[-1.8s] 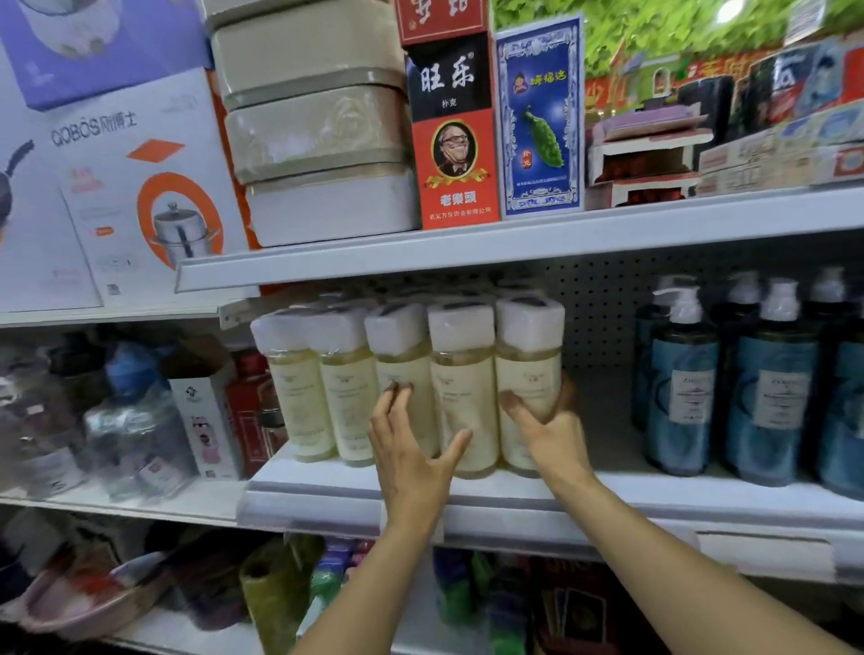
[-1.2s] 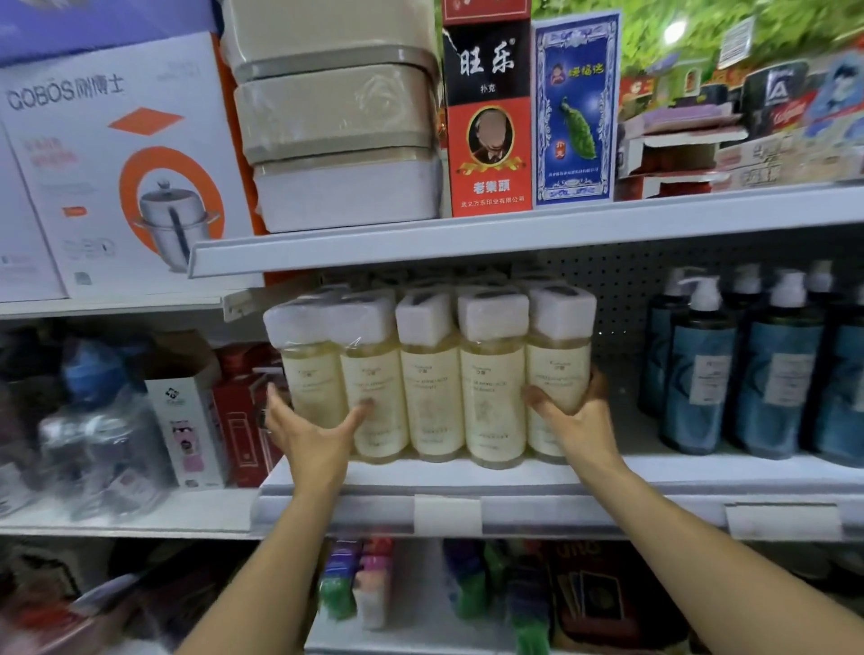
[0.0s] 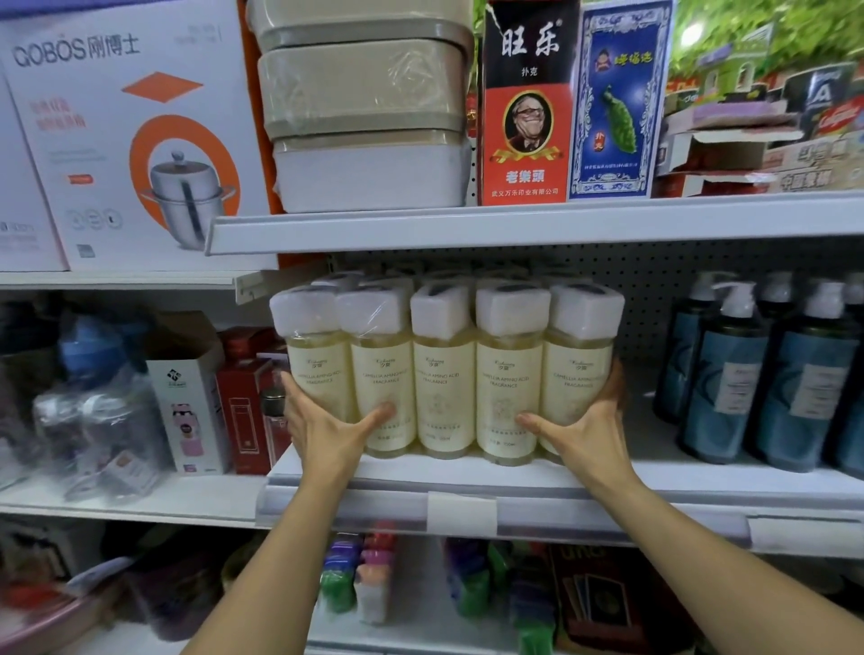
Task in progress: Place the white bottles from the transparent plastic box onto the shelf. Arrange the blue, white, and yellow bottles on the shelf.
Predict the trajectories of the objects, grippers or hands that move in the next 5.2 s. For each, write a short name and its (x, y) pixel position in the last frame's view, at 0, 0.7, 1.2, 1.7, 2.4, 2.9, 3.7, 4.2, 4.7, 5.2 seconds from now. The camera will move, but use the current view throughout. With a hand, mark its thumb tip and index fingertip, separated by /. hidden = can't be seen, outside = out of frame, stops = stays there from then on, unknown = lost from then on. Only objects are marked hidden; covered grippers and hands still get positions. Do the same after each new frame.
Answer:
teal pump bottle: (680, 354) (680, 354) (680, 354) (680, 354) (680, 354) (680, 354) (680, 354) (680, 354) (680, 354) (690, 316)
left hand: (399, 405)/(284, 366) (347, 394)/(288, 365) (353, 390)/(291, 364) (391, 411)/(290, 367) (506, 449)/(473, 371) (537, 455)/(525, 395) (625, 471)/(560, 408) (708, 466)/(639, 406) (739, 397)/(656, 364) (680, 313)/(706, 344)
right hand: (512, 424)/(599, 353) (544, 401)/(587, 359) (537, 408)/(587, 358) (531, 413)/(591, 358) (540, 424)/(565, 374) (547, 425)/(592, 369) (641, 479)/(639, 418) (735, 452)/(754, 400) (704, 426)/(729, 390) (690, 420)/(711, 382)

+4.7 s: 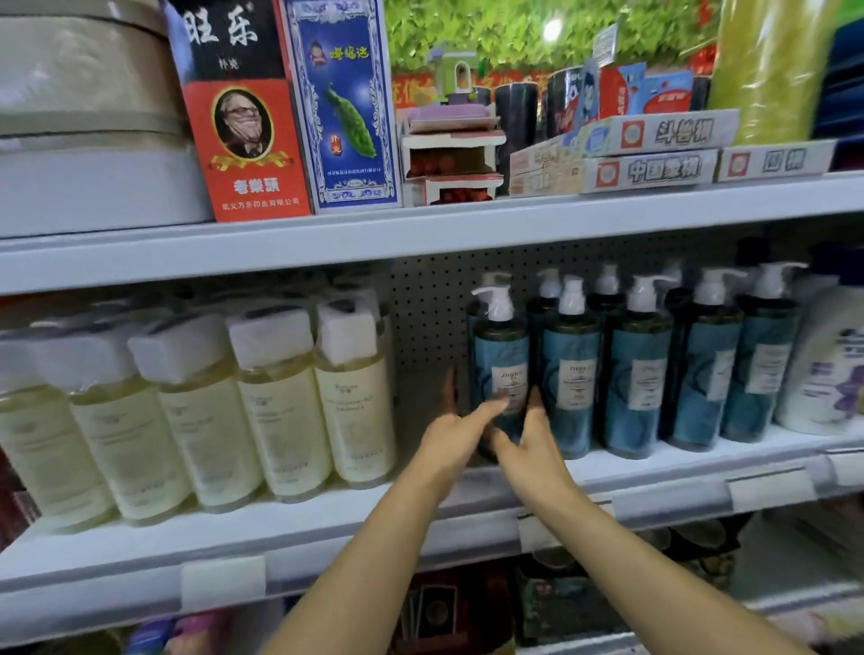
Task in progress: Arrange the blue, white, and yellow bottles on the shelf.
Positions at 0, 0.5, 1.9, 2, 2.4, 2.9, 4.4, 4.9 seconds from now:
teal pump bottle: (501, 378) (499, 379) (484, 390) (483, 391) (473, 390) (459, 387) (450, 391) (450, 391)
teal pump bottle: (479, 317) (478, 317) (453, 336) (452, 332) (449, 321) (429, 324) (424, 305) (424, 305)
left hand: (509, 399)/(454, 369) (454, 320)/(501, 343) (422, 369)/(444, 371) (441, 372)/(456, 375) (485, 400)/(477, 394) (457, 415)/(412, 363) (482, 421)/(455, 381) (587, 409)/(563, 388)
right hand: (488, 430)/(516, 387) (479, 424)/(503, 381) (451, 431)/(498, 393) (450, 436)/(492, 393) (452, 432)/(466, 390) (453, 445)/(445, 400) (514, 428)/(505, 384) (591, 412)/(601, 381)

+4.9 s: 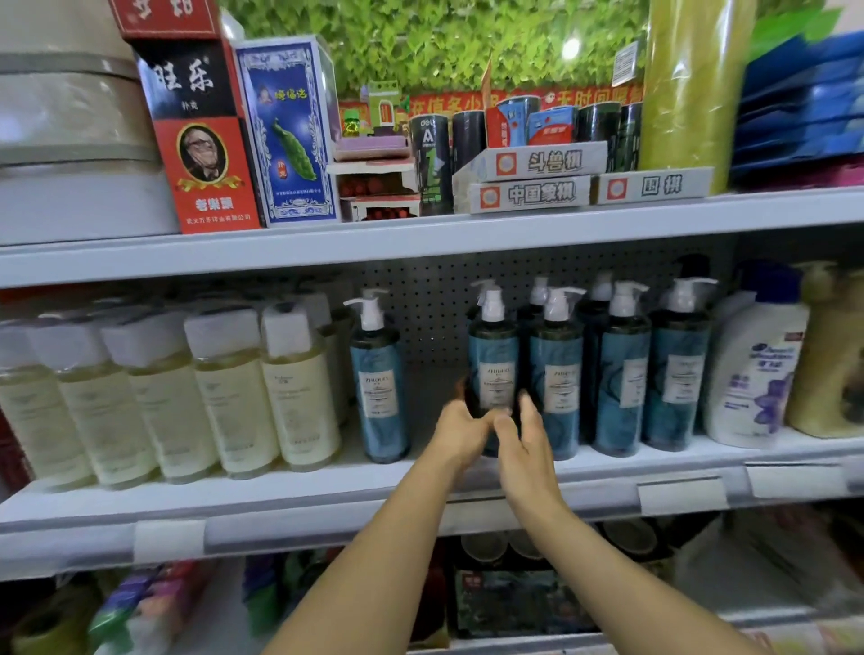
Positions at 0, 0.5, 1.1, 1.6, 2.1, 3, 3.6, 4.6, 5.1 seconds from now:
teal pump bottle: (494, 377) (462, 380) (458, 379) (459, 379) (465, 380) (458, 385) (456, 385) (433, 383) (433, 383)
teal pump bottle: (478, 315) (478, 315) (491, 339) (488, 333) (451, 315) (439, 319) (436, 322) (413, 317) (413, 317)
left hand: (507, 410)/(494, 390) (473, 407)/(458, 380) (471, 404)/(446, 371) (479, 393)/(456, 371) (474, 363)/(465, 357) (454, 376)/(429, 359) (411, 385)/(358, 372) (396, 382)/(371, 361) (406, 399)/(380, 372)
right hand: (503, 411)/(523, 384) (481, 401)/(501, 384) (487, 360)/(503, 354) (498, 339)/(497, 347) (499, 348)/(492, 354) (487, 352)/(454, 384) (477, 351)/(456, 379) (442, 355)/(434, 376) (408, 390)/(433, 370)

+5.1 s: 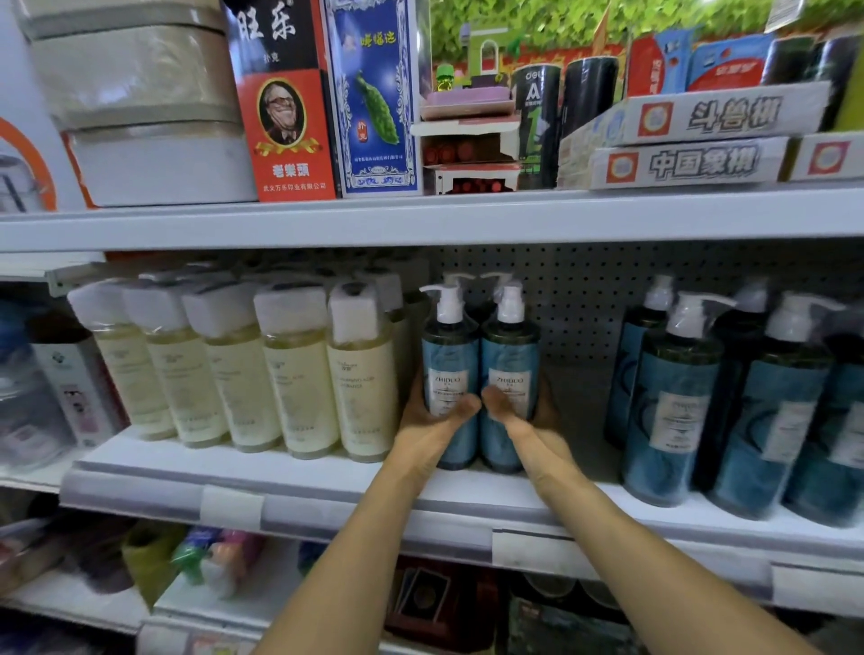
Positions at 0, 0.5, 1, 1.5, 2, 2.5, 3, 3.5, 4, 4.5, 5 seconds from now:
teal pump bottle: (670, 412) (670, 412) (670, 412) (670, 412) (631, 399) (632, 400) (630, 398) (604, 397) (601, 399) (596, 397) (567, 393)
teal pump bottle: (636, 354) (636, 354) (636, 354) (636, 354) (636, 354) (664, 337) (629, 298) (600, 298) (604, 294) (600, 293) (565, 294)
left hand: (476, 403)/(449, 367) (481, 402)/(452, 368) (492, 443)/(444, 392) (634, 439)/(608, 390) (637, 422)/(617, 382) (660, 430)/(651, 417) (657, 427)/(648, 399) (621, 425)/(597, 376) (574, 395)/(542, 363) (489, 389)/(439, 362) (481, 387)/(454, 367)
right hand: (480, 394)/(511, 373) (480, 394)/(511, 373) (537, 421)/(578, 385) (658, 428)/(708, 389) (644, 415)/(657, 395) (699, 369)/(652, 369) (676, 360)/(624, 370) (656, 351)/(589, 376) (664, 364)/(593, 388) (657, 358)/(600, 395) (619, 349)/(578, 378)

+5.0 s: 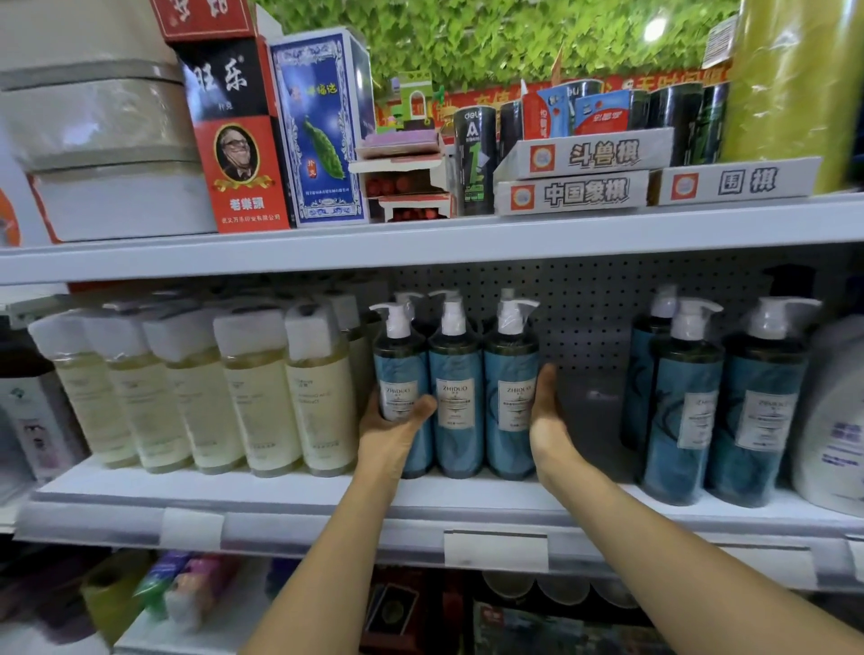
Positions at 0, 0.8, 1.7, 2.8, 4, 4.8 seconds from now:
teal pump bottle: (680, 415) (680, 415) (680, 415) (612, 389) (597, 359) (597, 359)
teal pump bottle: (645, 362) (645, 362) (645, 362) (645, 362) (660, 363) (595, 394)
left hand: (432, 397)/(408, 380) (440, 392)/(390, 369) (661, 441)/(618, 390) (602, 454)/(563, 393) (638, 358)/(610, 378) (579, 387)/(572, 393)
right hand: (548, 354)/(527, 386) (541, 369)/(531, 390) (698, 416)/(704, 377) (630, 415)/(616, 400) (651, 378)/(684, 365) (582, 423)/(605, 394)

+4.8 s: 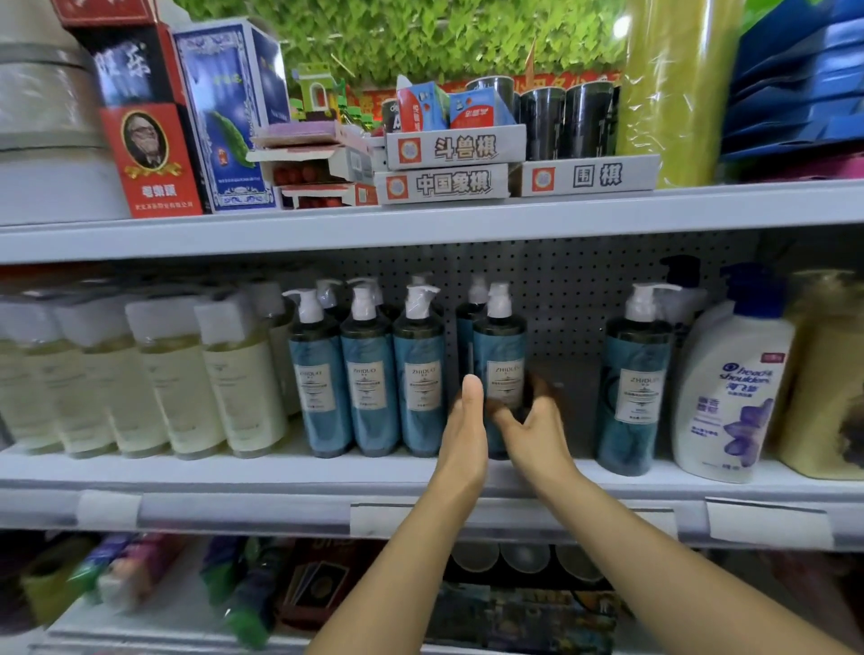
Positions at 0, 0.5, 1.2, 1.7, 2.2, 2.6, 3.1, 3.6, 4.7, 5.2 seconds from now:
teal pump bottle: (471, 331) (471, 331) (448, 308) (456, 309) stops
teal pump bottle: (633, 390) (633, 390) (633, 390) (633, 390) (633, 390) (633, 390) (597, 379) (526, 375) stops
teal pump bottle: (499, 375) (495, 381) (475, 380) stops
left hand: (470, 367)/(479, 375) (317, 365)/(279, 369) (282, 361)/(317, 373) (282, 362)/(312, 377) (338, 376)/(316, 363) (545, 389)/(540, 365) (587, 393)/(585, 392) (416, 404)/(309, 389) (470, 414)/(383, 372) (752, 421)/(636, 376)
right hand: (483, 402)/(512, 376) (536, 341)/(519, 372) (506, 348)/(497, 367) (507, 348)/(497, 365) (510, 380)/(518, 352) (613, 395)/(637, 360) (574, 428)/(602, 407) (505, 416)/(539, 387) (570, 441)/(582, 399) (765, 395)/(781, 378)

